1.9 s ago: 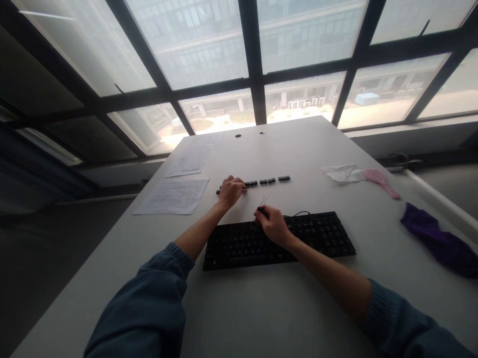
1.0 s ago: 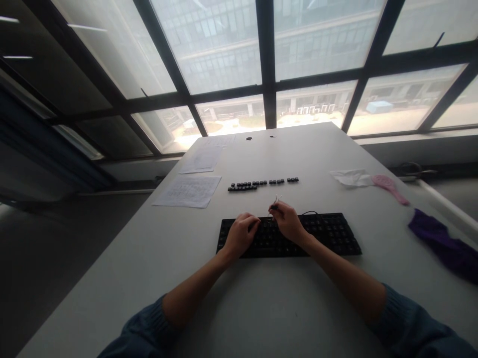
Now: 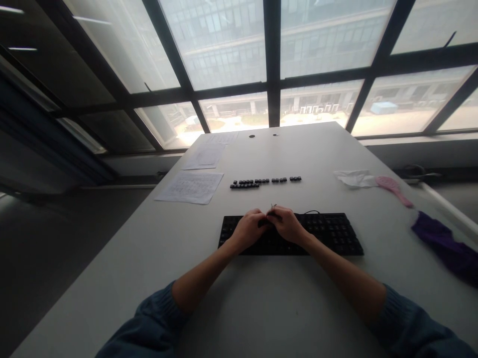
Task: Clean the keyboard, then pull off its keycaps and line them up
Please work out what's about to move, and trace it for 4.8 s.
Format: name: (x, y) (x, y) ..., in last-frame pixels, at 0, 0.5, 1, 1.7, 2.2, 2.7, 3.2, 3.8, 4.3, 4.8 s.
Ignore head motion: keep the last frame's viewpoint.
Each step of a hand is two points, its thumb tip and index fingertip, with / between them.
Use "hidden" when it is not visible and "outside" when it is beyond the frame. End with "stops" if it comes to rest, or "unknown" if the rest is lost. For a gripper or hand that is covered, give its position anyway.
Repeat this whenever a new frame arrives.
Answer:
wire keycap puller: (270, 212) (278, 207) (279, 204) (278, 202) (278, 203) (281, 201) (281, 204) (272, 212) (277, 210) (278, 212)
black keycap: hidden (270, 218) (272, 216) (264, 184) stops
left hand: (269, 225)/(270, 224) (270, 221)/(270, 219) (269, 223)/(273, 219) (266, 187)/(265, 186) (262, 187)/(262, 186) (258, 182)/(259, 182) (266, 216)/(269, 216) (267, 220)/(272, 219) (272, 225)/(274, 221) (273, 225)/(275, 220)
right hand: (268, 216)/(268, 221) (272, 212)/(270, 215) (274, 206)/(273, 211) (273, 206)/(273, 212) (273, 206)/(273, 212) (276, 204)/(274, 208) (278, 208)/(276, 212) (271, 216)/(273, 222) (274, 216)/(273, 220) (276, 216)/(273, 219)

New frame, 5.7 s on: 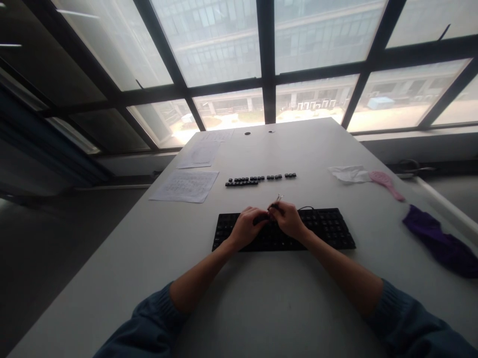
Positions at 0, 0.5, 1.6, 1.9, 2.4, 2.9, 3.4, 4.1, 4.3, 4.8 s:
wire keycap puller: (275, 205) (280, 199) (279, 198) (278, 199) (282, 196) (278, 202) (269, 211) (282, 201) (280, 203) (284, 200)
black keycap: (267, 215) (266, 211) (259, 181) stops
left hand: (267, 221)/(269, 215) (265, 213)/(267, 209) (260, 183)/(261, 182) (260, 183)/(260, 181) (258, 193)/(260, 193) (261, 216)/(266, 216) (268, 221)/(270, 216) (274, 218)/(275, 216) (274, 218)/(275, 212) (272, 210)/(272, 204)
right hand: (270, 209)/(269, 213) (274, 201)/(273, 207) (273, 201)/(273, 207) (273, 201)/(273, 207) (276, 200)/(274, 203) (275, 207)/(273, 211) (271, 214)/(271, 220) (277, 208)/(274, 212) (277, 206)/(275, 211) (279, 202)/(278, 208)

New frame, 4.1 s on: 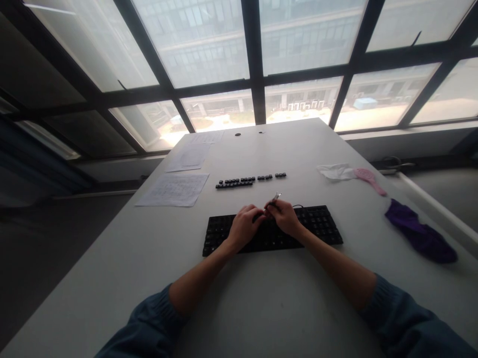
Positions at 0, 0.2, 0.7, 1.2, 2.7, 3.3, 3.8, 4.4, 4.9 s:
wire keycap puller: (272, 202) (270, 203) (273, 200) (273, 200) (277, 199) (268, 208) (281, 197) (272, 205) (266, 213)
black keycap: hidden (264, 212) (261, 208) (256, 183) stops
left hand: (265, 218)/(265, 217) (265, 219)/(265, 213) (262, 211)/(262, 205) (258, 183)/(257, 183) (259, 216)/(261, 219) (262, 221)/(265, 219) (272, 220)/(272, 219) (271, 224)/(269, 217) (270, 221)/(266, 222)
right hand: (267, 208)/(264, 212) (267, 206)/(266, 211) (269, 202)/(268, 208) (269, 203)/(267, 208) (273, 202)/(271, 207) (267, 213)/(266, 218) (276, 200)/(275, 205) (270, 210)/(270, 215) (266, 215)/(270, 222)

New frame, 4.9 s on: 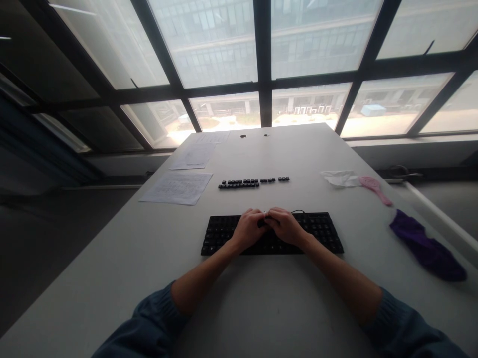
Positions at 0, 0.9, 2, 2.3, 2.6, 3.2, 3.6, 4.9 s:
wire keycap puller: (267, 216) (276, 207) (281, 202) (280, 202) (279, 203) (280, 203) (286, 199) (279, 211)
black keycap: hidden (270, 218) (264, 187) stops
left hand: (271, 225)/(267, 226) (271, 222)/(271, 222) (264, 191)/(265, 188) (264, 185)/(265, 186) (262, 185)/(263, 186) (263, 184)/(264, 182) (264, 203)/(265, 204) (276, 223)/(276, 222)
right hand: (267, 218)/(271, 226) (272, 213)/(271, 219) (276, 205)/(275, 211) (276, 205)/(274, 211) (275, 206)/(274, 211) (275, 205)/(274, 211) (282, 201)/(278, 203) (276, 214)/(276, 219)

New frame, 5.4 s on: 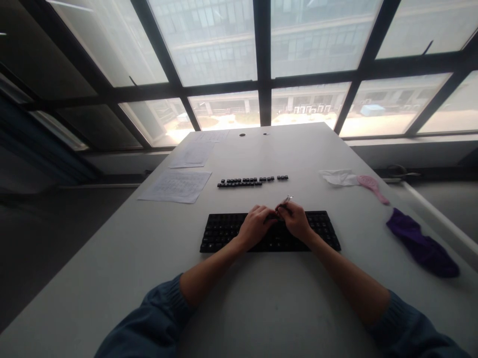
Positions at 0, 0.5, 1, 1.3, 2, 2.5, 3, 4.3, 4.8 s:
wire keycap puller: (283, 204) (286, 202) (285, 201) (284, 201) (284, 201) (286, 199) (309, 196) (297, 197) (298, 196)
black keycap: hidden (276, 216) (270, 207) (265, 178) (266, 181) stops
wide black keycap: hidden hidden hidden hidden hidden hidden hidden (276, 214) (268, 188)
left hand: (276, 221)/(277, 216) (275, 222)/(279, 217) (272, 209)/(273, 205) (266, 181)/(267, 179) (266, 183)/(267, 184) (261, 176)/(263, 175) (284, 225)/(284, 217) (277, 216)/(279, 215) (270, 191)/(270, 189)
right hand: (279, 208)/(277, 213) (280, 204)/(279, 210) (280, 203)/(280, 210) (280, 204)/(279, 209) (280, 205)/(279, 210) (281, 202)/(279, 207) (305, 194)/(299, 199) (292, 196)/(289, 202) (293, 196)/(289, 202)

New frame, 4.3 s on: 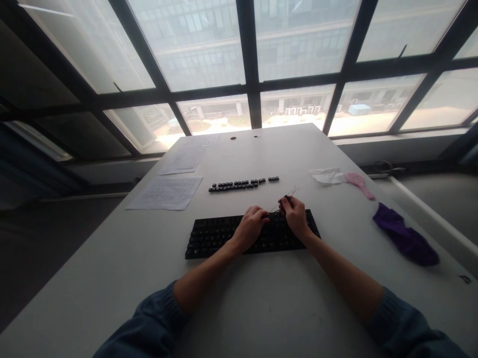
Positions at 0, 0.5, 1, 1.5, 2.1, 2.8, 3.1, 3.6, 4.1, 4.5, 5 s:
wide black keycap: (267, 216) (258, 191) (263, 181) (261, 184) (261, 184) (261, 184) (261, 184) (261, 184) (261, 184) (261, 184) hidden
black keycap: hidden hidden hidden hidden hidden hidden hidden hidden (269, 218) (263, 199) (268, 181)
left hand: (268, 218)/(270, 217) (260, 193)/(261, 191) (263, 183)/(265, 182) (262, 184)/(263, 185) (257, 183)/(260, 182) (273, 225)/(273, 220) (270, 223)/(269, 220) (270, 222)/(270, 222) (269, 221)/(270, 220) (266, 201)/(267, 197) (271, 182)/(270, 181)

